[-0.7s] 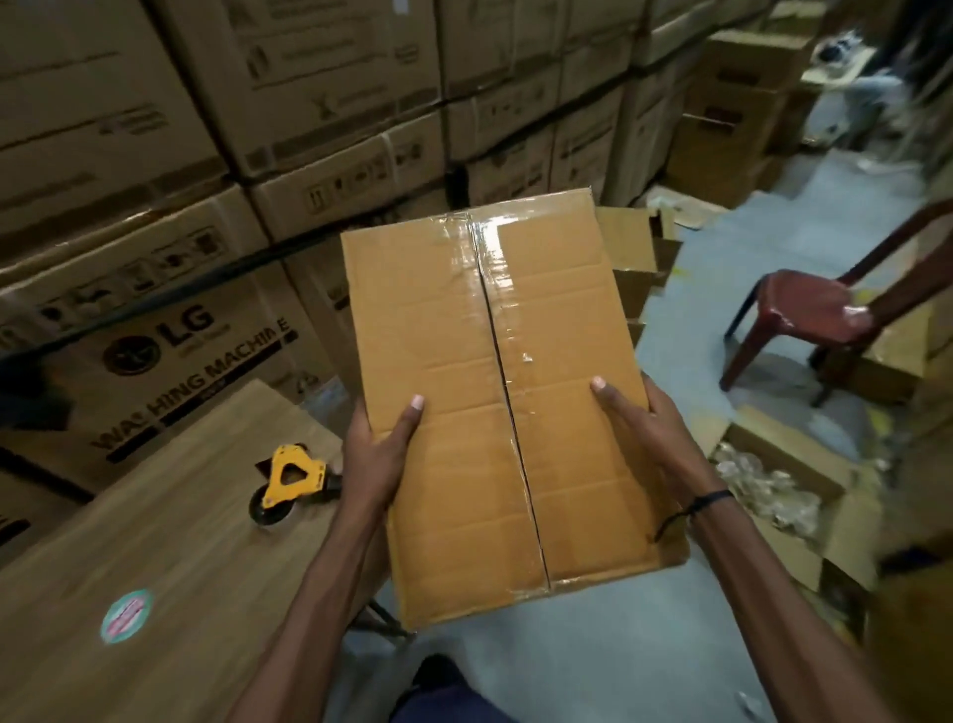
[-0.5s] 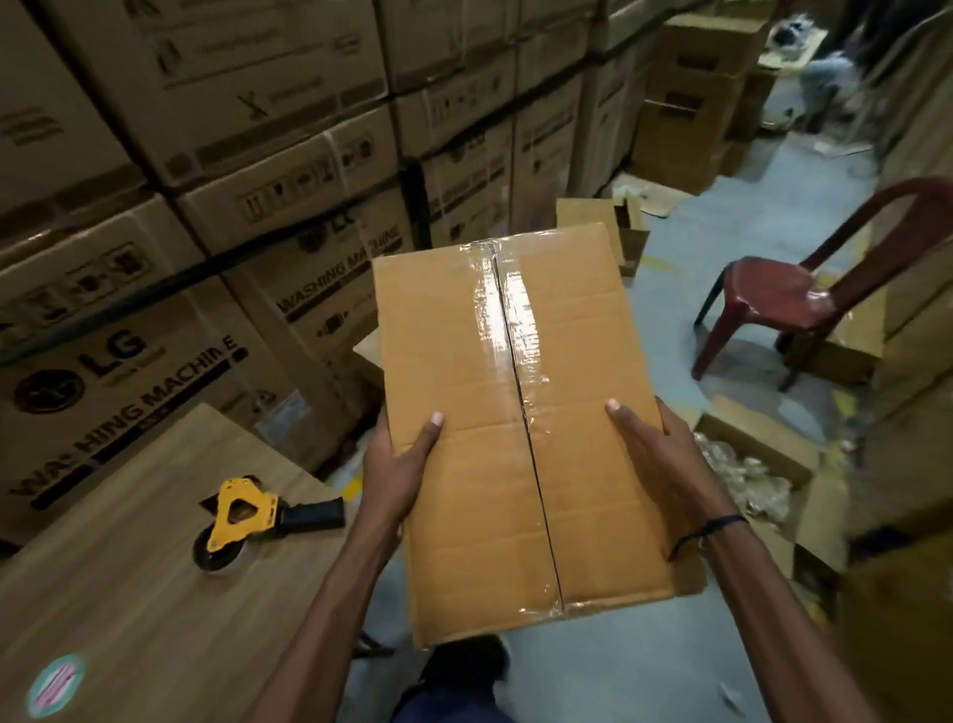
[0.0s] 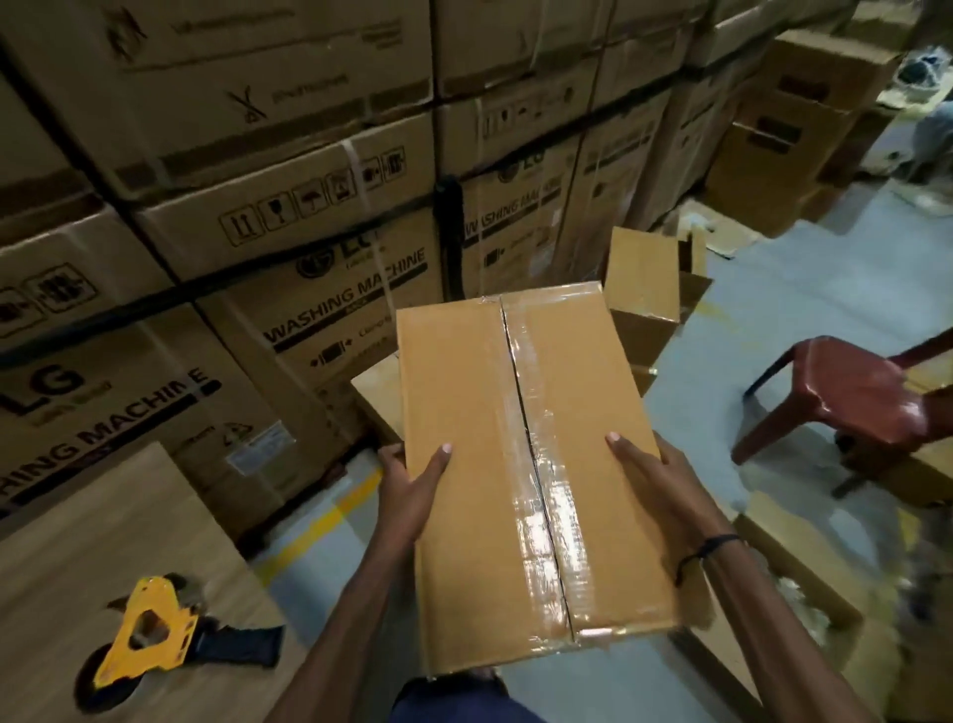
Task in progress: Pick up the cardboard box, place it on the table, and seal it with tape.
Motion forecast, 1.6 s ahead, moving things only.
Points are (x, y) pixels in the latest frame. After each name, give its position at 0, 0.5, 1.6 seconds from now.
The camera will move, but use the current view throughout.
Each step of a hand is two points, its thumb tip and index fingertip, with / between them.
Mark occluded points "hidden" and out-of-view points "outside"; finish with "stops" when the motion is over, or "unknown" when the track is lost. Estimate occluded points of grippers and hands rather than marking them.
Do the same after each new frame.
taped brown cardboard box: (533, 465) (468, 359) (439, 358)
left hand: (446, 443)/(412, 444) (409, 387)/(391, 392) (414, 392)/(382, 399)
right hand: (612, 435)/(615, 435) (506, 314)/(512, 320) (471, 330)/(476, 329)

